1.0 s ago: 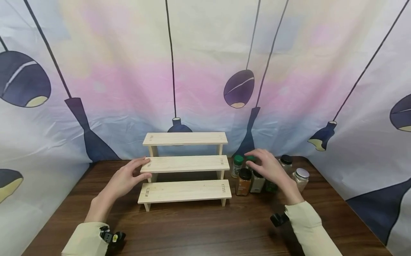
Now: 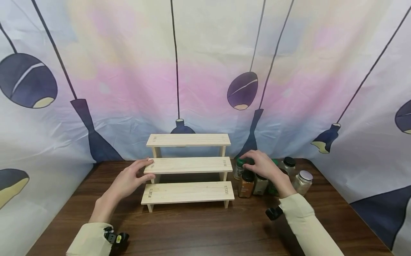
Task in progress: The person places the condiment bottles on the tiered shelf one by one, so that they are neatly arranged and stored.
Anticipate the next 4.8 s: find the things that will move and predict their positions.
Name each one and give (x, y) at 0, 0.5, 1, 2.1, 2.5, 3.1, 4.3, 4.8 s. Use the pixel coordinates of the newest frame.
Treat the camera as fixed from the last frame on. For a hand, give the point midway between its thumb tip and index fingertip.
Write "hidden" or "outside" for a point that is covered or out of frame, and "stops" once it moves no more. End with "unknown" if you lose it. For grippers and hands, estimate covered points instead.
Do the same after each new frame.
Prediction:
green-capped shaker of pale seasoning: (239, 169) (239, 169) (240, 165) (236, 149) (220, 142) (195, 135) (165, 131) (164, 130)
right hand: (236, 163) (235, 163) (236, 160) (232, 142) (215, 135) (189, 126) (155, 122) (158, 118)

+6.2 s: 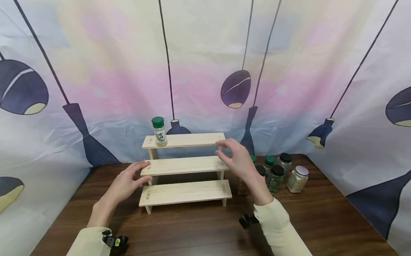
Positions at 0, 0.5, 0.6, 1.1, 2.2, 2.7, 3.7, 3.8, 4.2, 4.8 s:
green-capped shaker of tan seasoning: (253, 160) (253, 160) (253, 160) (253, 160) (253, 160) (253, 160) (249, 163) (249, 161) (249, 157) (244, 153)
right hand: (211, 148) (219, 155) (220, 155) (226, 154) (245, 155) (243, 157) (244, 157) (244, 156) (245, 150) (244, 145)

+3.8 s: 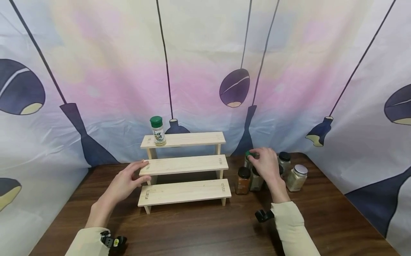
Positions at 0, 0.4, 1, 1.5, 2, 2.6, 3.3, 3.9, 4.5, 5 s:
green-capped shaker of tan seasoning: (249, 161) (248, 157) (244, 153) (233, 150) (215, 140) (192, 133) (177, 130) stops
right hand: (243, 155) (244, 149) (243, 144) (231, 141) (211, 131) (185, 124) (168, 118) (168, 119) (179, 124) (191, 135)

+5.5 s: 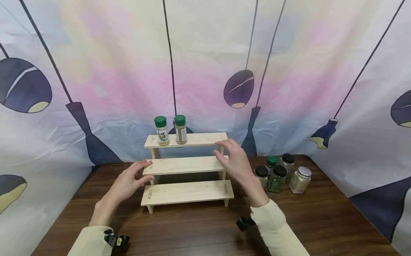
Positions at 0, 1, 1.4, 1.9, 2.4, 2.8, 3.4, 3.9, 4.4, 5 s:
green-capped shaker of red seasoning: (270, 165) (270, 165) (270, 165) (270, 165) (270, 165) (270, 165) (271, 164) (269, 162) (268, 155) (259, 151)
right hand: (209, 148) (222, 153) (238, 148) (254, 150) (262, 154) (264, 157) (264, 157) (263, 154) (263, 146) (255, 142)

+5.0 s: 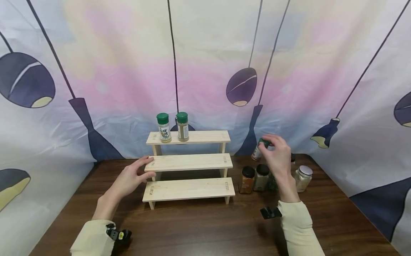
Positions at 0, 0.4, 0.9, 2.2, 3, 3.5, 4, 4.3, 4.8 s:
green-capped shaker of red seasoning: (261, 149) (248, 144) (231, 134) (203, 126) stops
right hand: (256, 141) (244, 135) (225, 124) (195, 116) (200, 117) (209, 126) (218, 139) (224, 144) (229, 151)

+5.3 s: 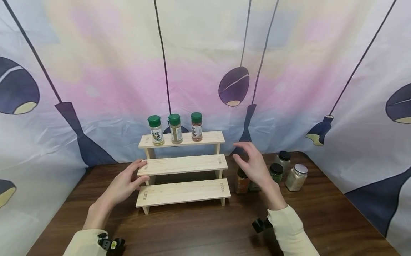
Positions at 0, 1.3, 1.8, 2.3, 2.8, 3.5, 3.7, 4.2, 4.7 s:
black-lidded glass jar of white seasoning: (282, 161) (282, 161) (282, 161) (281, 160) (281, 160) (280, 155) (279, 153) (276, 150) (269, 147)
right hand: (228, 151) (277, 149) (279, 153) (278, 156) (279, 155) (279, 149) (278, 147) (276, 144) (271, 140)

